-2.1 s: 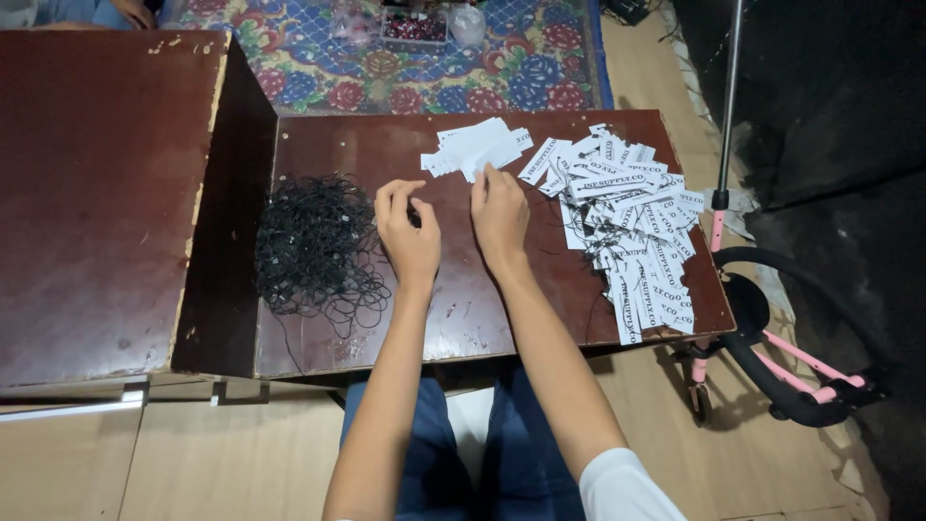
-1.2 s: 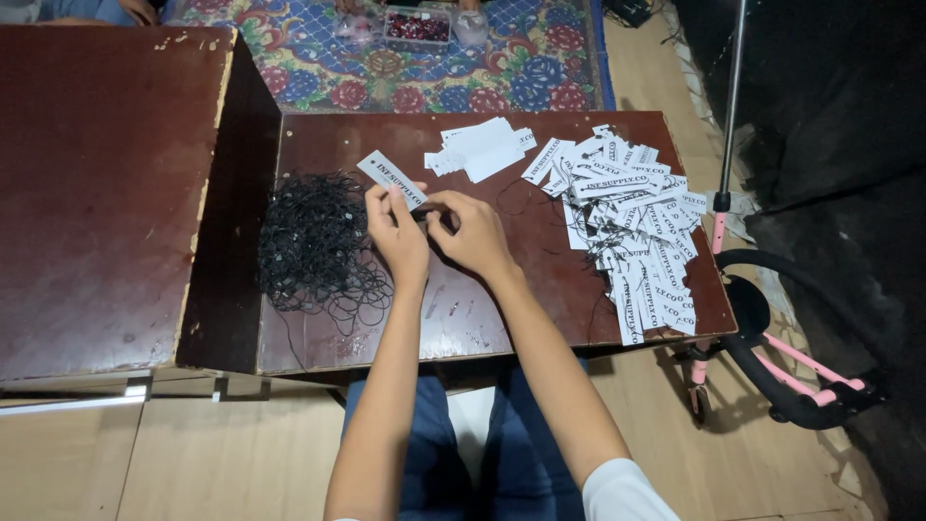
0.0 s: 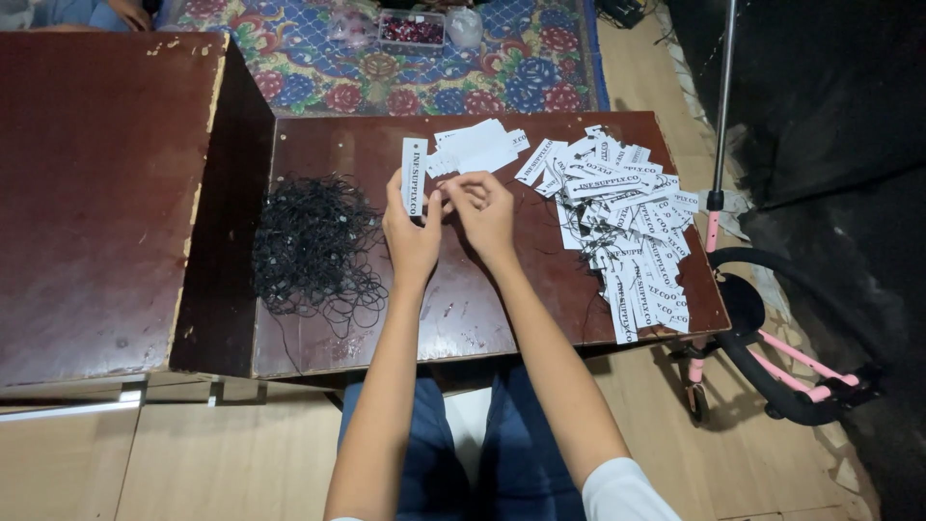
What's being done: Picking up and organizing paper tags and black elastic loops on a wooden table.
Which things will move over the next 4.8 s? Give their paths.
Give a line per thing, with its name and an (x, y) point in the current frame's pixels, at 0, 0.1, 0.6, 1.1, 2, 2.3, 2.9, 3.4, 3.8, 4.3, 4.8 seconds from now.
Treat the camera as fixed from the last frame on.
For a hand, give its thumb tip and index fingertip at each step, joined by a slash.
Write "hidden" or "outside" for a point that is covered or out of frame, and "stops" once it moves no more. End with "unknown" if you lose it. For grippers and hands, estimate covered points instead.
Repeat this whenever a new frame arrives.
white printed paper tag: (414, 177) (414, 176) (417, 176) (425, 178) (414, 178) (414, 182) (411, 196) (431, 204) stops
black elastic loop: (441, 190) (451, 182) (502, 170) (481, 182) (443, 204) (442, 200) (446, 200) stops
left hand: (436, 192)/(407, 168) (430, 192)/(405, 168) (434, 195)/(410, 169) (442, 195)/(422, 168) (409, 194)/(410, 175) (414, 188)/(421, 186) (412, 198)/(415, 188) (450, 198)/(444, 191) (449, 197)/(434, 189) (455, 197)/(439, 181) (442, 191)/(442, 182)
right hand: (447, 184)/(450, 179) (463, 175)/(465, 174) (514, 160)/(515, 163) (478, 187)/(478, 170) (441, 202)/(440, 192) (446, 196)/(440, 184) (450, 191)/(446, 183) (455, 192)/(452, 176) (447, 202)/(445, 191) (460, 185)/(452, 184) (447, 193)/(446, 188)

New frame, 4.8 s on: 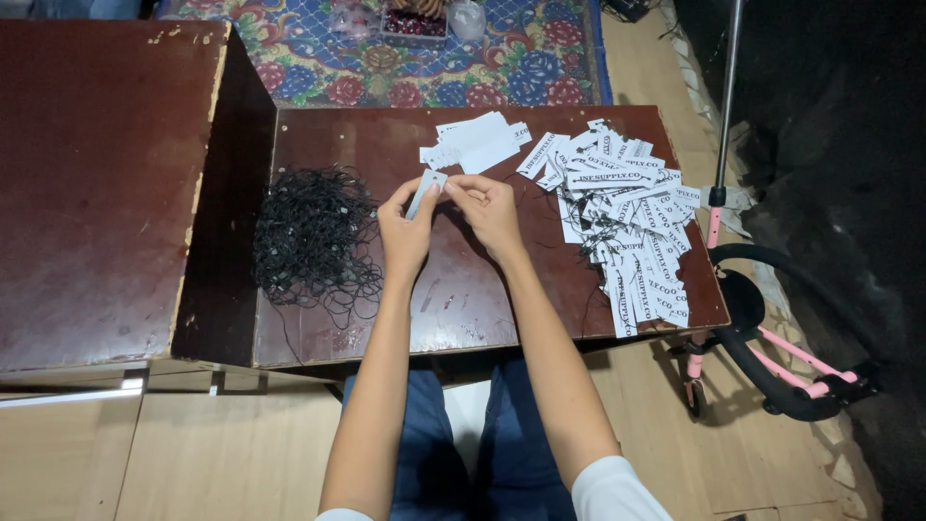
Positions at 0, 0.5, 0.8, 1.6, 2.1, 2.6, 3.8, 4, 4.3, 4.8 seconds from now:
white printed paper tag: (425, 194) (428, 195) (428, 195) (429, 193) (429, 190) (433, 196) (460, 177) (460, 174) (477, 177) (490, 172)
black elastic loop: (447, 187) (451, 184) (450, 183) (448, 182) (444, 179) (445, 182) (443, 174) (444, 174) (455, 173) (484, 170)
left hand: (442, 182)/(442, 174) (440, 187)/(431, 168) (441, 186)/(429, 170) (444, 185)/(433, 171) (445, 186)/(443, 178) (441, 184)/(441, 184) (402, 178)/(404, 175) (404, 179)/(405, 175) (402, 180)/(402, 177) (447, 190)/(446, 179)
right hand: (447, 185)/(446, 180) (455, 183)/(446, 182) (454, 182)/(445, 182) (454, 179)/(442, 179) (448, 180)/(443, 181) (449, 181)/(446, 183) (492, 163)/(487, 165) (491, 163)/(487, 163) (509, 162)/(503, 161) (522, 163)/(519, 164)

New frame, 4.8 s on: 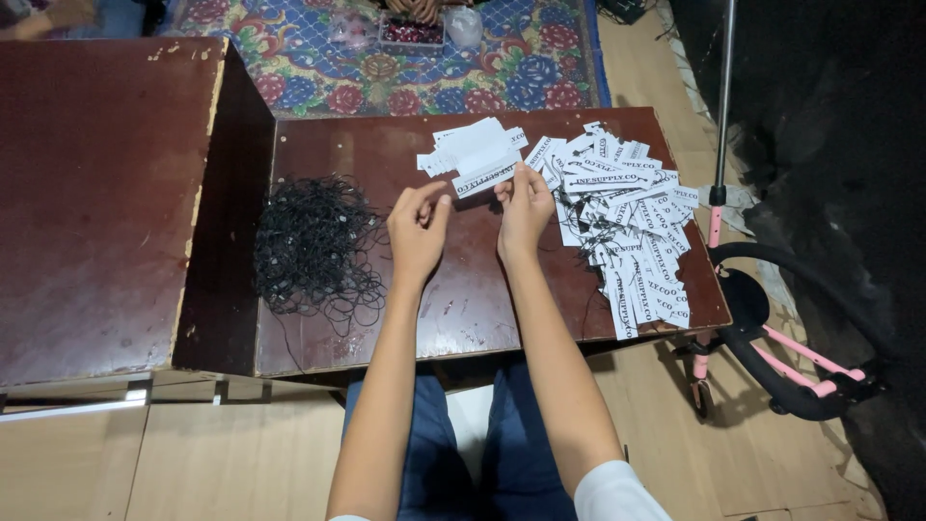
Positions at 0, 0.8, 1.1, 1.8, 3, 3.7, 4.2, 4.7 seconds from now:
white printed paper tag: (486, 177) (466, 168) (459, 173) (441, 192) (449, 192) (435, 181) (436, 182) (450, 189)
black elastic loop: (480, 175) (472, 176) (447, 184) (443, 192) (466, 178) (441, 182) (448, 189) (455, 203)
right hand: (518, 167)/(515, 168) (498, 171)/(513, 160) (457, 186)/(450, 171) (447, 189)/(442, 185) (480, 168)/(484, 157) (457, 199)/(438, 176) (459, 185)/(451, 177) (462, 176)/(457, 189)

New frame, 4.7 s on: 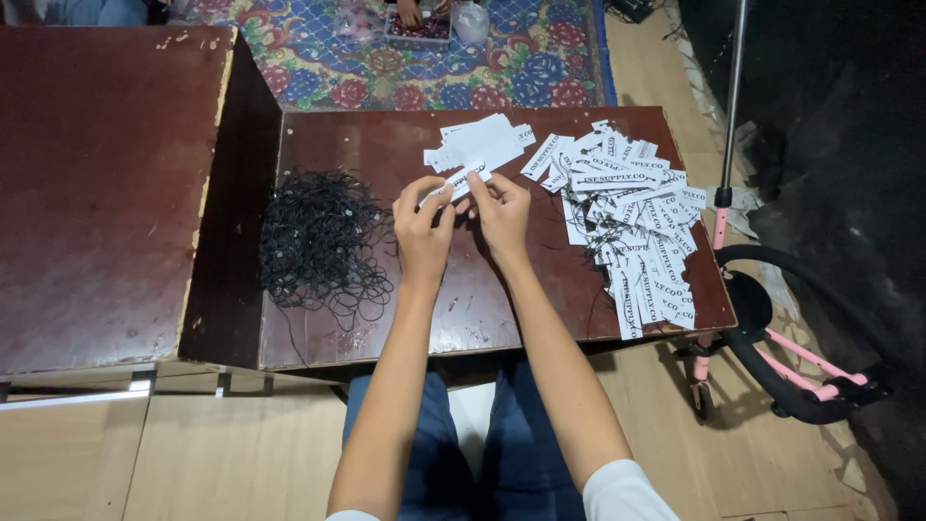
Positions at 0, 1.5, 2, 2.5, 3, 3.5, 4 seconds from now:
white printed paper tag: (457, 185) (596, 144) (596, 167) stops
black elastic loop: (462, 200) (617, 182) hidden hidden hidden hidden hidden
white printed paper tag: hidden hidden (493, 154) (493, 154) (490, 162) (461, 201) (376, 197)
left hand: (448, 197)/(451, 192) (480, 216)/(472, 196) (477, 233)/(465, 207) (456, 226)/(449, 204) (452, 231)/(449, 205) (446, 213)/(431, 188) (357, 210)/(338, 199)
right hand: (469, 172)/(464, 185) (603, 168)/(606, 151) (591, 171)/(595, 160) (462, 181)/(476, 164) (474, 177)/(475, 171) (494, 193)/(491, 189) (425, 235)/(416, 218)

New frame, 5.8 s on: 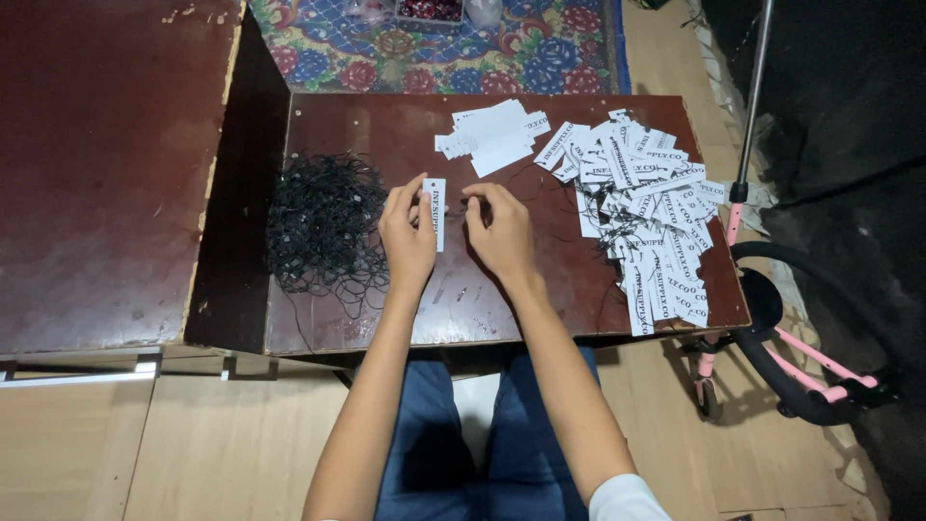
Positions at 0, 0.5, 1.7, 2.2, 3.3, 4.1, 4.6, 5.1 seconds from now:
white printed paper tag: (433, 213) (429, 208) (443, 207) (445, 206) (461, 199) (479, 191) (486, 191) (491, 186)
black elastic loop: (456, 208) (452, 215) (466, 197) (464, 196) (441, 187) (476, 179) (486, 183) (494, 189)
left hand: (425, 194)/(428, 176) (420, 196)/(424, 176) (444, 197)/(447, 178) (460, 202)/(462, 192) (393, 185)/(397, 181) (446, 199)/(444, 181) (459, 207)/(458, 193) (464, 211)/(463, 199)
right hand: (472, 200)/(464, 195) (455, 222)/(455, 213) (468, 194)/(459, 189) (465, 197)/(464, 193) (491, 183)/(486, 178) (511, 178)/(505, 170) (519, 175)/(515, 167) (527, 172)/(522, 166)

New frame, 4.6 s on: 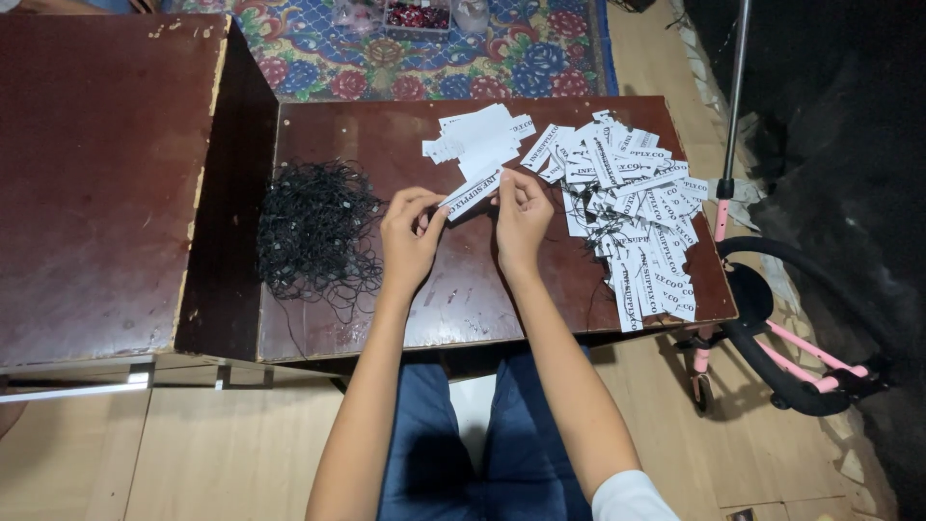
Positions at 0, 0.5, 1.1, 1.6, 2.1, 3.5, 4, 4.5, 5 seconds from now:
white printed paper tag: (472, 192) (477, 188) (460, 181) (450, 191) (449, 196) (466, 193) (491, 189) (650, 167) hidden
black elastic loop: (472, 185) (480, 191) (447, 195) (443, 201) (450, 199) (453, 208) (505, 209) hidden hidden
left hand: (446, 209)/(444, 195) (451, 213)/(450, 201) (427, 201)/(430, 195) (439, 201)/(442, 195) (446, 206)/(446, 197) (444, 207)/(438, 200) (442, 202)/(407, 166) (407, 199)/(412, 195) (358, 205)/(361, 201)
right hand: (504, 176)/(500, 169) (512, 173)/(507, 168) (474, 197)/(470, 187) (455, 201)/(445, 196) (458, 192)/(458, 183) (477, 187)/(486, 173) (518, 195)/(517, 188) (631, 190)/(630, 195) (573, 186)/(574, 169)

